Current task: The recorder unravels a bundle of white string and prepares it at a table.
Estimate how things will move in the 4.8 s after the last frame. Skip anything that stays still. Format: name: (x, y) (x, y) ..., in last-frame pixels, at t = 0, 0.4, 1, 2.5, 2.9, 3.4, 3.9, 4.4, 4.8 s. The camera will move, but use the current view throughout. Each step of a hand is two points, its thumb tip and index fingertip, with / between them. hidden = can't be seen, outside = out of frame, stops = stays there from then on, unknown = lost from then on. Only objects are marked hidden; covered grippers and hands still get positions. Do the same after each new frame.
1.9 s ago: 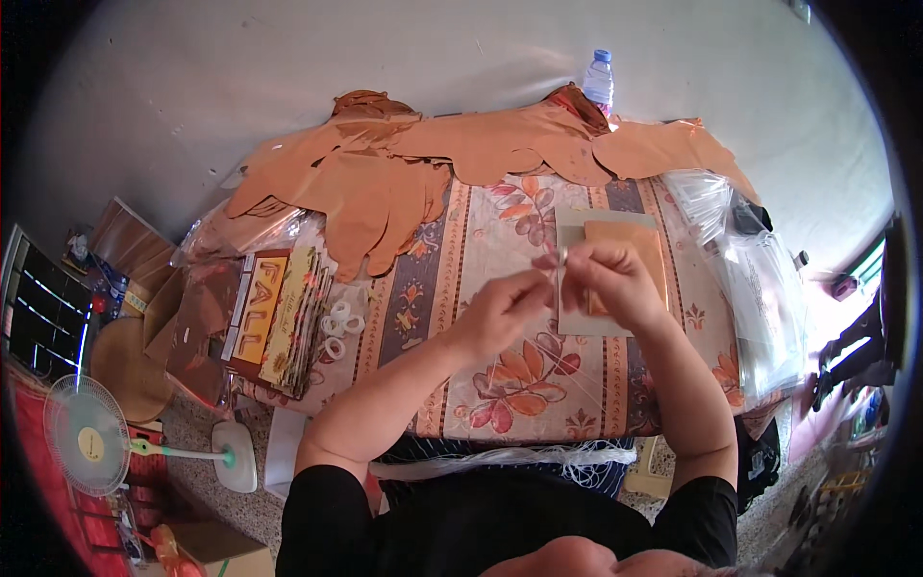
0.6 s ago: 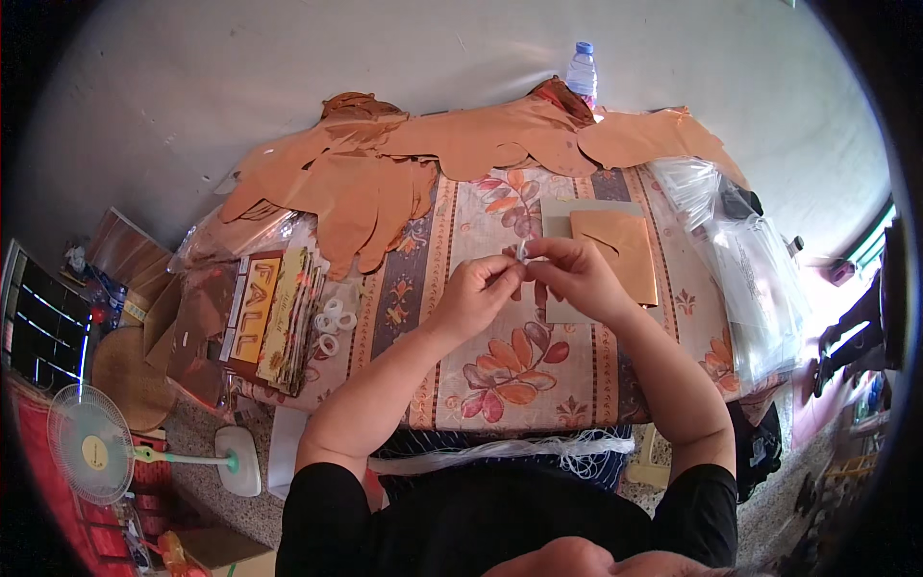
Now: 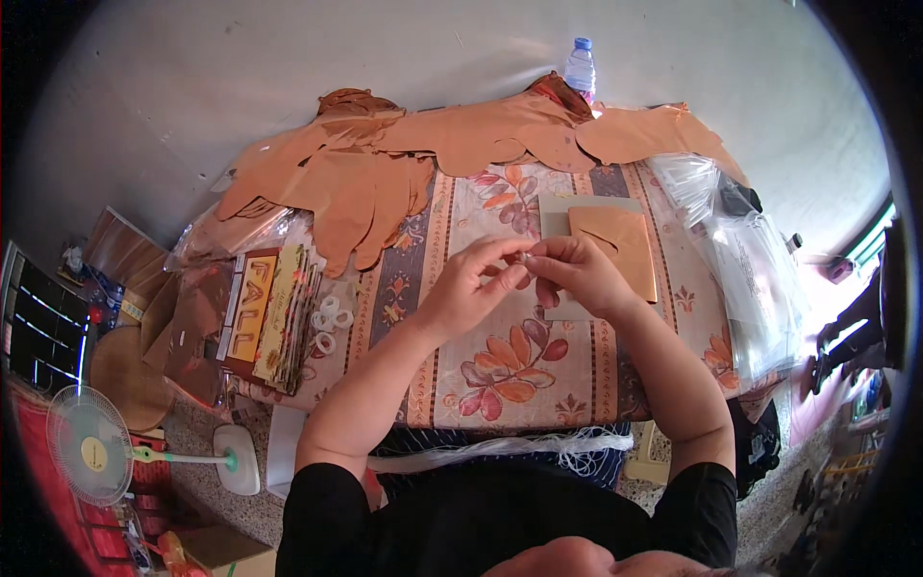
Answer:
white string: (525, 258) (531, 268) (351, 329) hidden hidden hidden hidden hidden hidden
white string: hidden hidden hidden (462, 443) (427, 383) (473, 309) (280, 280) (281, 367) (473, 305)
left hand: (519, 265)/(527, 244) (520, 278)/(530, 267) (343, 317)/(341, 319) (453, 443)/(449, 441) (419, 384)/(416, 376) (424, 339)/(440, 366) (163, 288)/(175, 295) (246, 276)/(257, 269) (472, 312)/(484, 268)
right hand: (530, 263)/(526, 272) (533, 264)/(530, 274) (526, 258)/(513, 265) (511, 299)/(502, 297) (446, 405)/(444, 409) (720, 125)/(711, 132) (830, 272)/(827, 279) (751, 349)/(733, 335) (490, 307)/(497, 319)

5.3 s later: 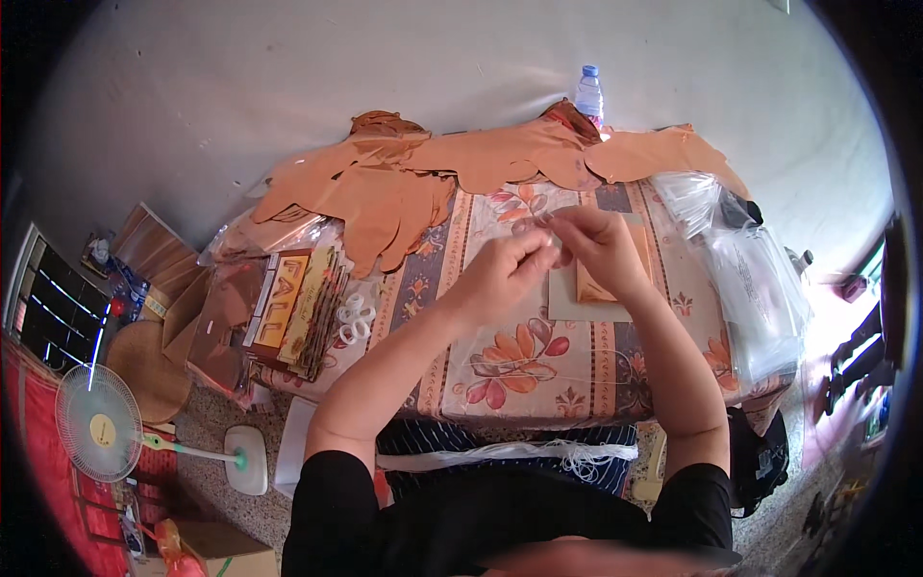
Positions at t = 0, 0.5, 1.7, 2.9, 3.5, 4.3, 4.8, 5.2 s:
white string: (552, 238) (532, 264) (537, 244) (525, 265) (513, 261) hidden hidden hidden
left hand: (546, 248)/(544, 261) (531, 254)/(536, 270) (534, 260)/(539, 276) (515, 252)/(520, 248) (507, 265)/(499, 262) (393, 394)/(396, 387) (467, 451)/(464, 450) (463, 444)/(459, 445)
right hand: (555, 224)/(543, 230) (547, 258)/(539, 268) (545, 249)/(537, 259) (531, 275)/(529, 280) (547, 242)/(534, 249) (521, 278)/(512, 285) (515, 287)/(506, 293) (514, 288)/(506, 294)

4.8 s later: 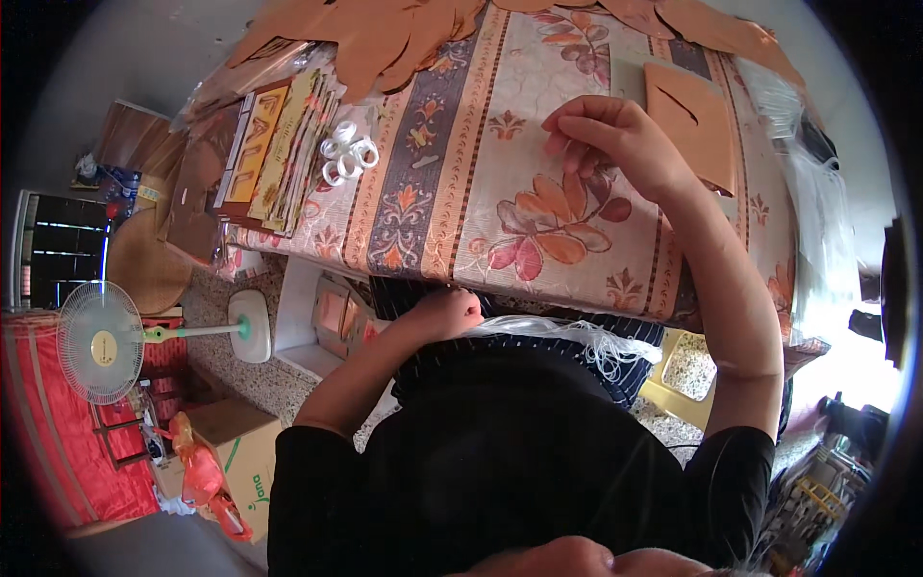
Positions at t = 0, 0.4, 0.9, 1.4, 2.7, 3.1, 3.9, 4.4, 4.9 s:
white string: hidden hidden (457, 321) (464, 70) (242, 171) (555, 126) (619, 80) (596, 114) (614, 81)
left hand: (476, 317)/(473, 316) (473, 310)/(468, 310) (450, 304)/(447, 300) (474, 69)/(490, 74) (188, 84)/(198, 85) (542, 126)/(549, 98) (607, 99)/(603, 120) (593, 99)/(595, 121) (596, 106)/(598, 124)
right hand: (566, 121)/(551, 128) (566, 122)/(552, 129) (563, 134)/(548, 137) (500, 63)/(490, 91) (846, 316)/(833, 309) (583, 132)/(585, 142) (630, 88)/(609, 94) (618, 110)/(605, 115) (624, 93)/(606, 101)

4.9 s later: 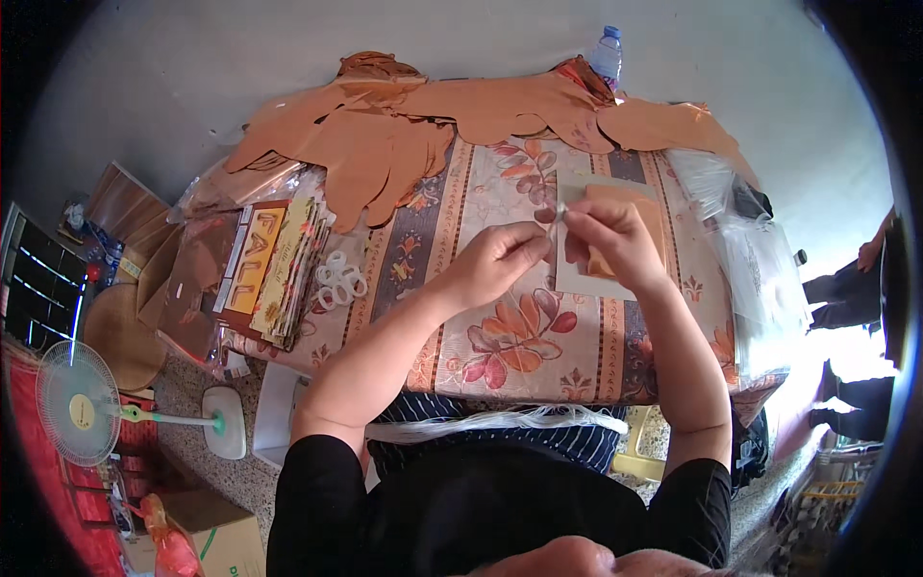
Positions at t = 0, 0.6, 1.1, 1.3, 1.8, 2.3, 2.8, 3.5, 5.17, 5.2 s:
white string: (558, 216) (548, 227) (538, 238) (549, 222) (544, 219) (542, 229) (536, 234) (323, 292) hidden hidden
left hand: (543, 241)/(546, 254) (540, 235)/(541, 240) (529, 235)/(525, 248) (535, 240)/(538, 255) (532, 238)/(546, 242) (537, 251)/(540, 229) (537, 248)/(534, 226) (322, 289)/(315, 288) (443, 414)/(442, 408) (442, 414)/(442, 409)
right hand: (565, 226)/(552, 234) (562, 228)/(547, 244) (545, 242)/(539, 251) (561, 222)/(552, 236) (556, 220)/(541, 232) (557, 222)/(546, 238) (570, 209)/(549, 224) (560, 222)/(543, 227) (487, 378)/(476, 372) (487, 379)/(475, 372)

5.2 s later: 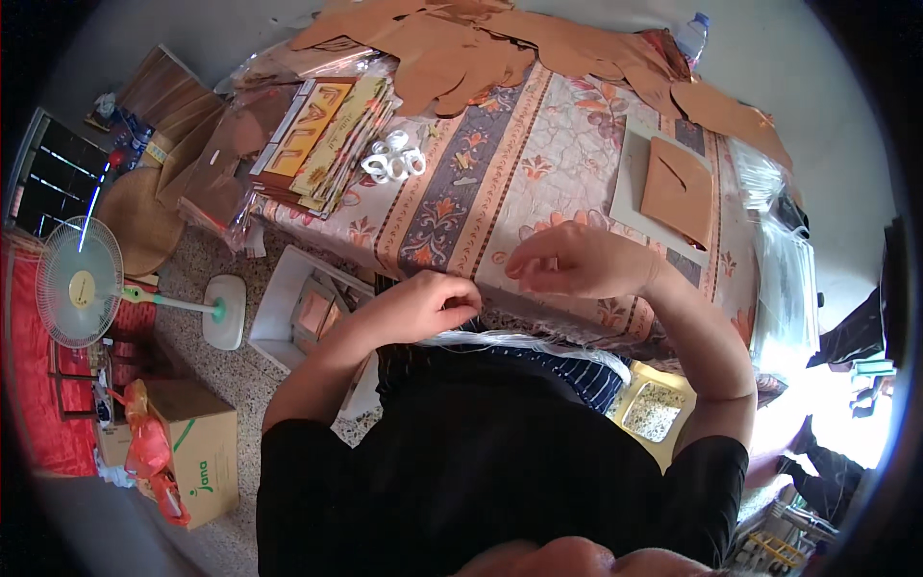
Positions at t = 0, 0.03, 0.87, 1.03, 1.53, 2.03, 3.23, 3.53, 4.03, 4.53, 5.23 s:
white string: hidden hidden (458, 331) (466, 293) (628, 57) (428, 111) (627, 144) (612, 147) (637, 135) (618, 158) (608, 150)
left hand: (472, 313)/(471, 308) (468, 315)/(468, 310) (448, 335)/(447, 332) (457, 296)/(456, 299) (560, 97)/(589, 132) (231, 88)/(237, 110) (610, 154)/(609, 160) (620, 137)/(614, 148) (624, 152)/(619, 170) (622, 147)/(621, 167) (607, 134)/(606, 148)
right hand: (533, 278)/(521, 271) (532, 280)/(519, 272) (498, 290)/(488, 278) (479, 301)/(476, 299) outside (819, 328)/(815, 324) (655, 128)/(635, 142) (629, 153)/(619, 160) (640, 146)/(624, 150) (638, 155)/(624, 159) (625, 153)/(609, 159)

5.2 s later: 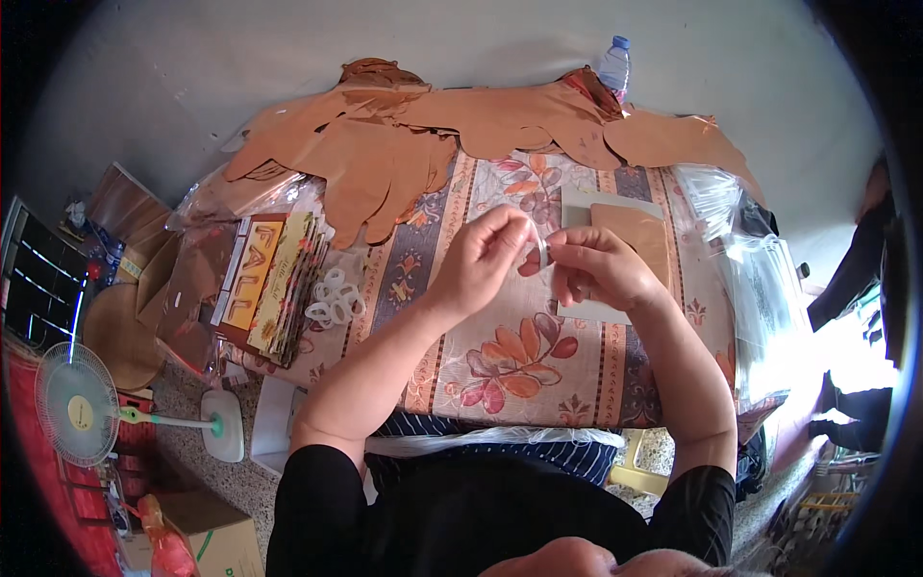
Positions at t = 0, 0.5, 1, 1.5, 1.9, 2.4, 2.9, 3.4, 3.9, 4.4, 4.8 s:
white string: (541, 248) (542, 235) (557, 224) (554, 222) (549, 226) (528, 239) (343, 276) hidden hidden hidden hidden
left hand: (535, 235)/(538, 248) (536, 248)/(530, 254) (540, 246)/(544, 261) (535, 249)/(550, 249) (535, 248)/(537, 236) (535, 249)/(535, 232) (351, 280)/(345, 274) (326, 356)/(324, 351) (426, 431)/(424, 429) stops
right hand: (561, 244)/(546, 255) (552, 247)/(541, 248) (565, 229)/(553, 236) (559, 227)/(544, 233) (559, 233)/(548, 234) (572, 212)/(542, 228) (560, 228)/(538, 235) (543, 249)/(529, 257) (535, 259)/(519, 267) (532, 264)/(518, 273) (530, 267)/(515, 274)

